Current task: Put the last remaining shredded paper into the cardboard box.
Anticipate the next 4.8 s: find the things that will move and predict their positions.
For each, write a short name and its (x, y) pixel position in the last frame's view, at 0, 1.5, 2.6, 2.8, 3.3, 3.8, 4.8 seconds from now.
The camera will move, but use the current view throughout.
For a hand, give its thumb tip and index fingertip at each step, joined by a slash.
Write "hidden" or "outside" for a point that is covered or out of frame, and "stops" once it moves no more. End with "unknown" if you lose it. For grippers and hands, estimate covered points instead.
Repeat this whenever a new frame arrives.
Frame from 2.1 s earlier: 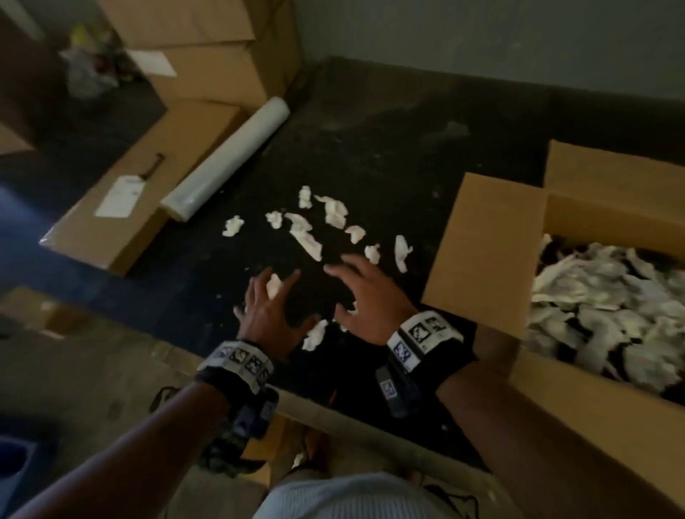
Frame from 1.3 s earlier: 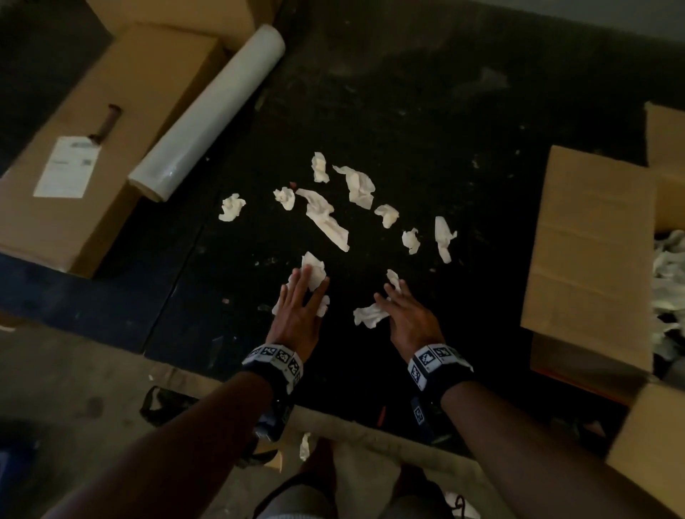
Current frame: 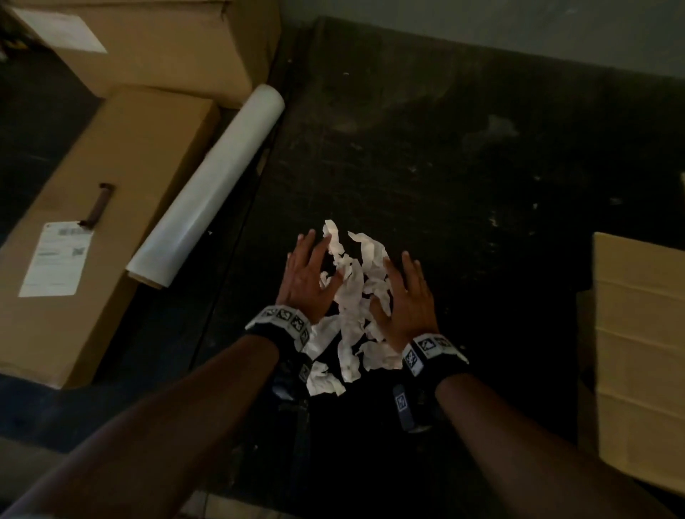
bunch of shredded paper: (353, 305) (373, 313) (366, 315) (367, 310) (364, 305) (365, 279) (432, 320)
small wad of white paper scraps: (333, 238) (352, 258) (350, 249) stops
left hand: (342, 269)/(327, 233) (377, 353)/(357, 290) (362, 400)/(344, 302) (367, 393)/(340, 303) (362, 357)/(328, 289) (371, 361)/(333, 293) (401, 346)/(418, 312)
right hand: (371, 298)/(388, 257) (410, 318)/(414, 290) (376, 385)/(378, 289) (360, 377)/(346, 284) (350, 318)/(341, 277) (367, 266)/(359, 247) (431, 337)/(442, 291)

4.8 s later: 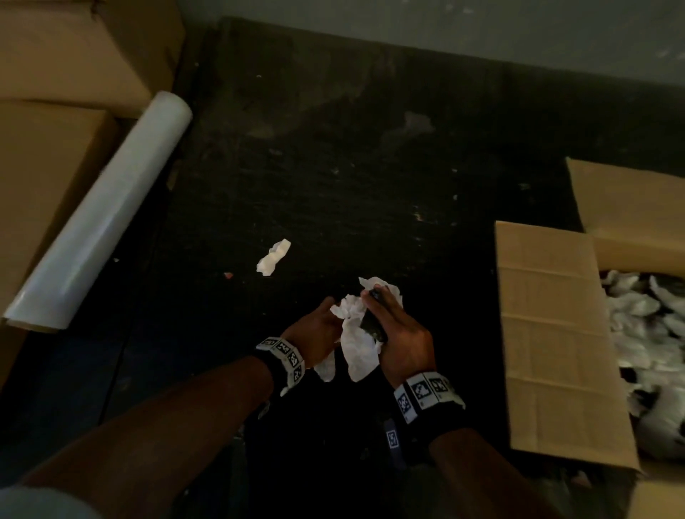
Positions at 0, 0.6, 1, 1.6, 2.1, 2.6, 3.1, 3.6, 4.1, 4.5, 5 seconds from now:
bunch of shredded paper: (365, 323) (366, 318) (357, 322) (338, 323) (344, 322) (324, 315) (306, 335) (302, 369) (561, 356) (542, 380) (609, 364)
small wad of white paper scraps: (273, 258) (291, 259) (286, 248) (288, 250) (299, 240) (240, 237) (259, 283) (260, 286) (411, 243) (393, 311) (380, 312)
left hand: (338, 354)/(353, 316) (284, 269)/(296, 241) (297, 271)/(292, 242) (299, 313)/(303, 243) (294, 267)/(305, 246) (242, 260)/(245, 235) (248, 323)/(261, 288) (244, 337)/(268, 301) (400, 301)/(435, 256) (406, 355)/(414, 313) (375, 357)/(396, 320)
right hand: (363, 341)/(367, 294) (371, 324)/(369, 287) (365, 330)/(359, 292) (343, 330)/(336, 294) (348, 329)/(343, 296) (338, 324)/(330, 288) (320, 338)/(307, 302) (321, 370)/(295, 329) (527, 327)/(537, 273) (526, 358)/(508, 304) (573, 337)/(584, 293)

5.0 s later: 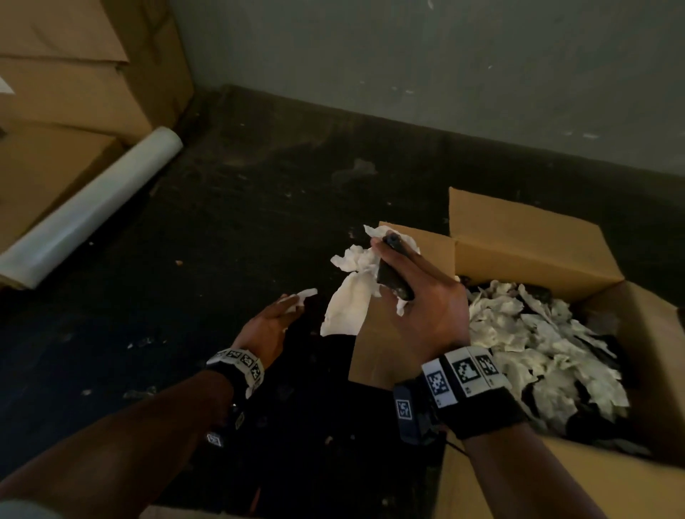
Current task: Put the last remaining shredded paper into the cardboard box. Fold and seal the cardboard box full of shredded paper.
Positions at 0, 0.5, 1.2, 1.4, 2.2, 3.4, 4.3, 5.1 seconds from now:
bunch of shredded paper: (369, 274) (522, 294) (590, 352) (568, 341) (590, 344) (679, 428) hidden hidden
small wad of white paper scraps: (298, 300) (420, 224) hidden hidden hidden hidden hidden hidden
Glodway cardboard box: (535, 358) (535, 358) (535, 358) (535, 358) (535, 358) (549, 384) (508, 347) (499, 335)
left hand: (283, 333)/(305, 303) (398, 257)/(431, 227) (535, 385)/(552, 290) (532, 394)/(538, 295) (564, 377)/(558, 287) (612, 341)/(557, 264) (490, 449)/(495, 398) (530, 396)/(524, 344)
right hand: (384, 280)/(380, 241) (512, 295)/(507, 249) (581, 384)/(571, 288) (565, 385)/(551, 289) (580, 377)/(566, 285) outside outside (655, 326)/(650, 273)

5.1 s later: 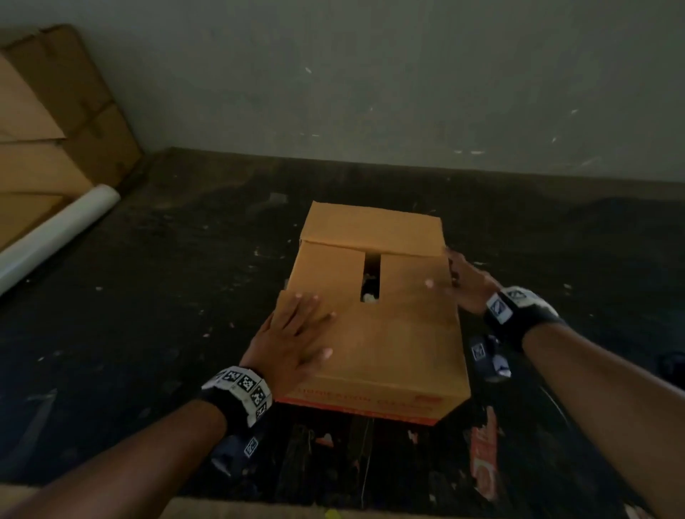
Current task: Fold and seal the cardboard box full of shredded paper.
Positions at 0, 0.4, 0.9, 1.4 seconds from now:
Glodway cardboard box: (371, 321) (371, 321) (365, 330) (323, 376)
left hand: (326, 348)/(331, 309) (332, 353)/(308, 285) (329, 340)/(300, 277) (276, 398)/(245, 321)
right hand: (422, 280)/(442, 244) (429, 238)/(479, 211) (414, 340)/(439, 296) (377, 404)/(412, 341)

